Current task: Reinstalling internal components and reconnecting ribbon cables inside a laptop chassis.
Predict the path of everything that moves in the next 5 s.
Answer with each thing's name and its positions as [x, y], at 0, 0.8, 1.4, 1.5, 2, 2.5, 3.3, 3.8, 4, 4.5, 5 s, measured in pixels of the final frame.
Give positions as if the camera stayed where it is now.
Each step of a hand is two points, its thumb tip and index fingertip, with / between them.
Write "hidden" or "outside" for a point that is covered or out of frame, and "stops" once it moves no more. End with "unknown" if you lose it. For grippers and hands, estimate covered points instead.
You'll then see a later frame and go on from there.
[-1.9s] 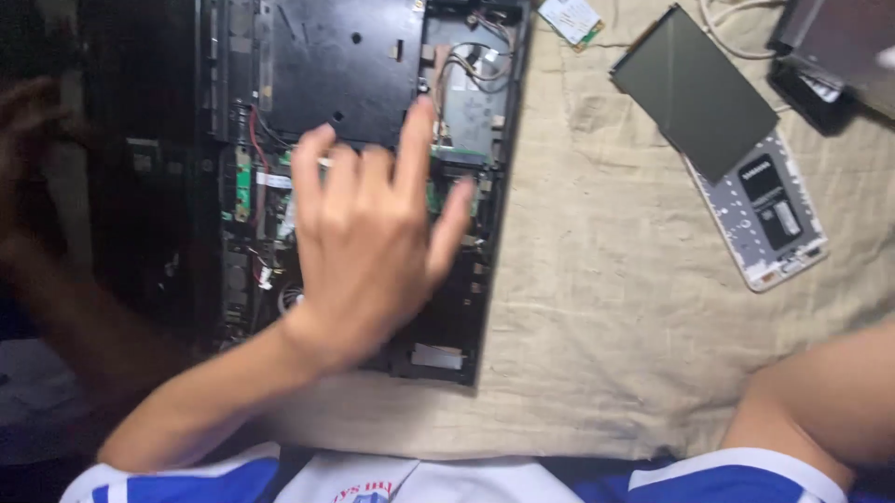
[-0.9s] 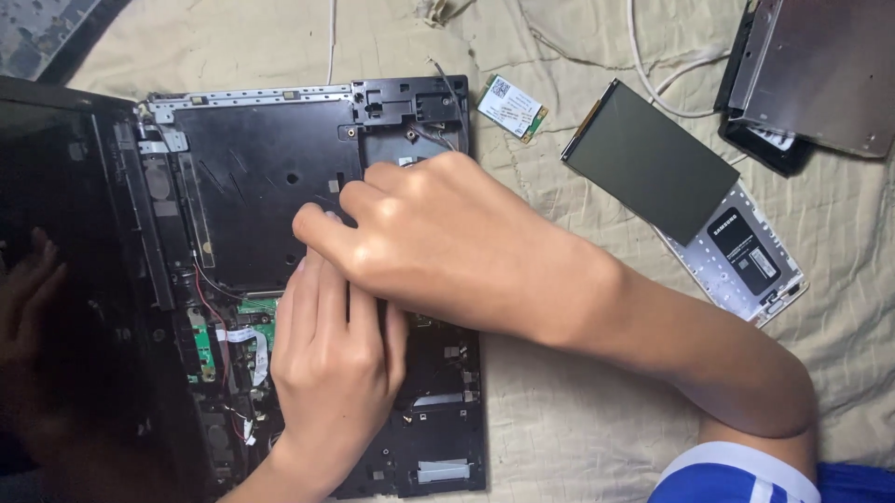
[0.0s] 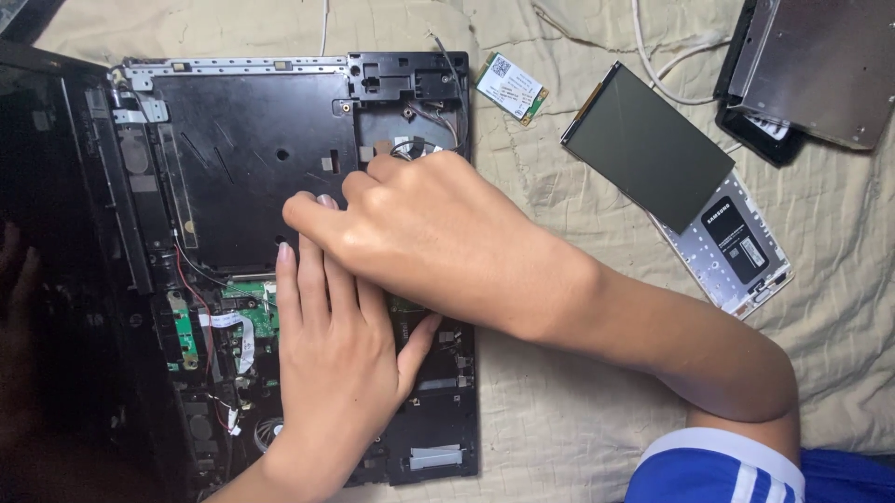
left hand: [440, 308]/[352, 239] [411, 286]/[350, 236] [396, 278]/[352, 240] [395, 278]/[352, 239] [395, 279]/[354, 240] [396, 278]/[352, 240] [381, 273]/[352, 240] [386, 275]/[350, 226] stops
right hand: [348, 207]/[348, 221] [373, 200]/[358, 219] [366, 205]/[355, 219] [358, 205]/[360, 220] [359, 211]/[361, 223] [360, 214]/[360, 223] [368, 211]/[360, 219] [386, 206]/[371, 214] [399, 198]/[354, 197] [429, 188]/[367, 191] [374, 188]/[318, 156]

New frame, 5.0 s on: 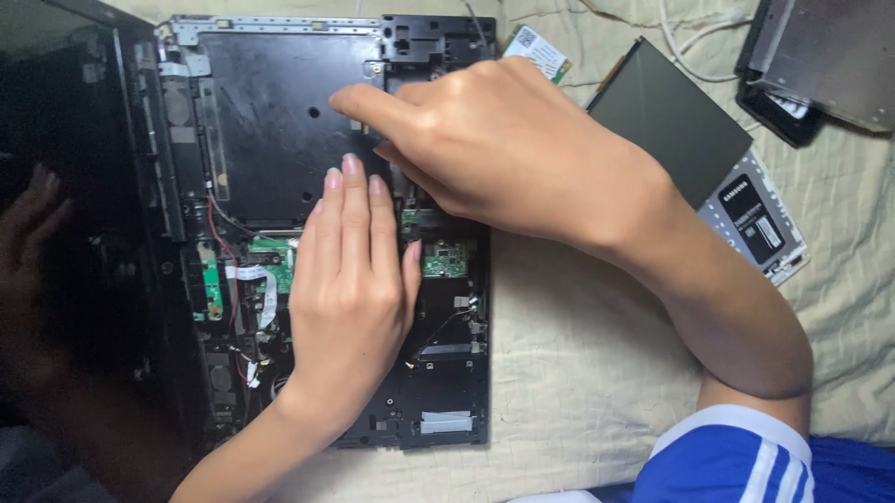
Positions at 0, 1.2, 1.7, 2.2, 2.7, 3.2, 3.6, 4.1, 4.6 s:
right hand: [401, 141]/[351, 105] [409, 141]/[379, 138] [408, 139]/[376, 131] [395, 141]/[381, 143] [404, 143]/[372, 136] [398, 151]/[381, 144] [413, 147]/[370, 140] [395, 142]/[375, 140] [396, 140]/[365, 139]

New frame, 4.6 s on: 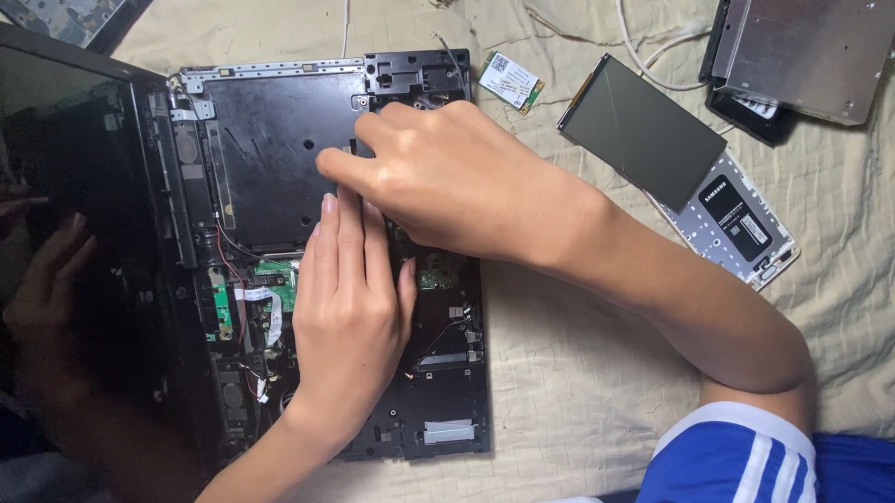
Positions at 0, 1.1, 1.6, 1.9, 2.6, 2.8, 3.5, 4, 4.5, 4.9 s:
right hand: [383, 164]/[354, 165] [380, 168]/[385, 173] [377, 165]/[392, 172] [381, 163]/[342, 155] [377, 164]/[337, 154] [375, 167]/[357, 161] [377, 168]/[345, 160] [378, 166]/[341, 155] [379, 168]/[349, 161] [377, 164]/[349, 158]

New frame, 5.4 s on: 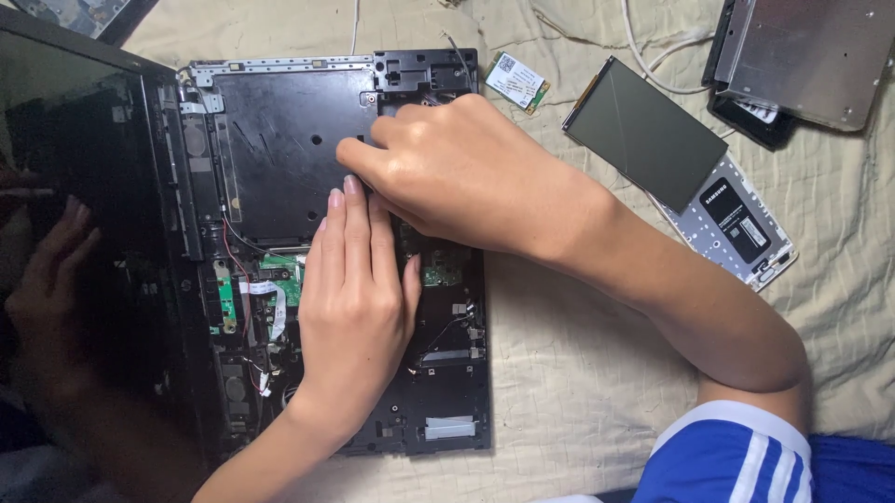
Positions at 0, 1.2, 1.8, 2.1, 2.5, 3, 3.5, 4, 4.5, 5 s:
right hand: [377, 167]/[384, 165] [390, 167]/[379, 166] [388, 165]/[380, 167] [384, 168]/[379, 168] [388, 168]/[376, 164] [389, 168]/[379, 165] [388, 167]/[381, 165] [386, 153]/[374, 152] [378, 163]/[340, 147] [387, 163]/[341, 147]

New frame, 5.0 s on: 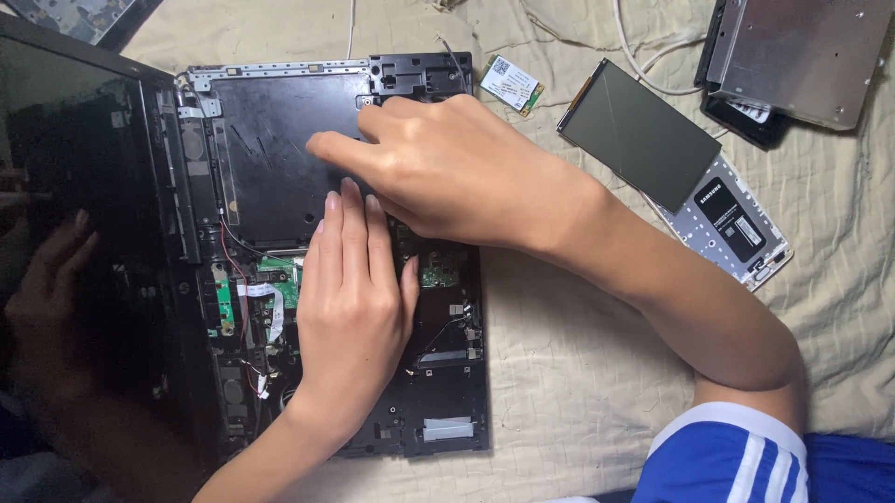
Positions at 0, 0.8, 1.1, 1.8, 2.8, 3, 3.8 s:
right hand: [382, 165]/[336, 149] [378, 159]/[357, 154] [380, 162]/[327, 140] [383, 165]/[352, 156] [374, 169]/[337, 154] [378, 165]/[376, 164] [378, 168]/[335, 152]

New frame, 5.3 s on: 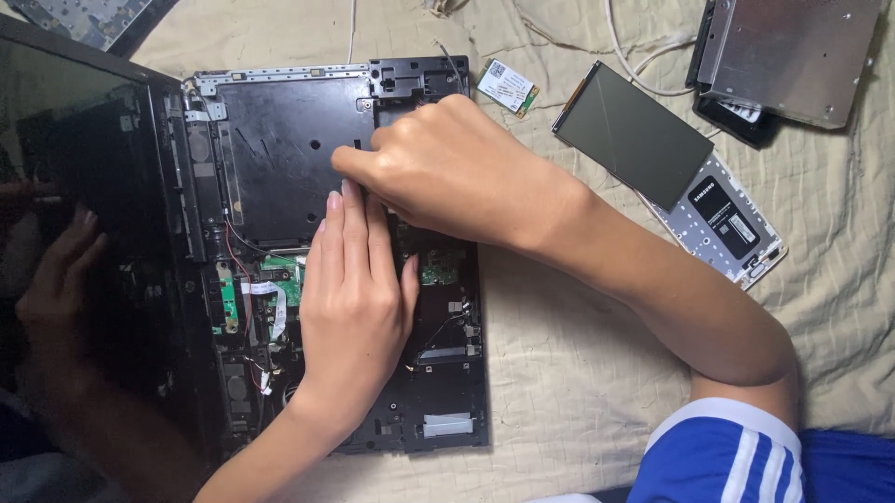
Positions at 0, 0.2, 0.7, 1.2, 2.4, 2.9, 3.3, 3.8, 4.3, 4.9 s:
left hand: [406, 250]/[370, 196] [407, 249]/[370, 198] [409, 250]/[371, 196] [409, 248]/[371, 199] [409, 249]/[371, 198] [409, 248]/[370, 198] [408, 248]/[370, 196] [408, 249]/[370, 198] [409, 248]/[371, 199] [391, 236]/[372, 197]
right hand: [383, 166]/[373, 165] [379, 167]/[340, 153] [379, 160]/[343, 146] [390, 159]/[330, 137] [372, 173]/[333, 152] [377, 168]/[319, 143] [368, 159]/[361, 151] [374, 163]/[346, 149] [380, 170]/[319, 144] [336, 157]/[379, 162]

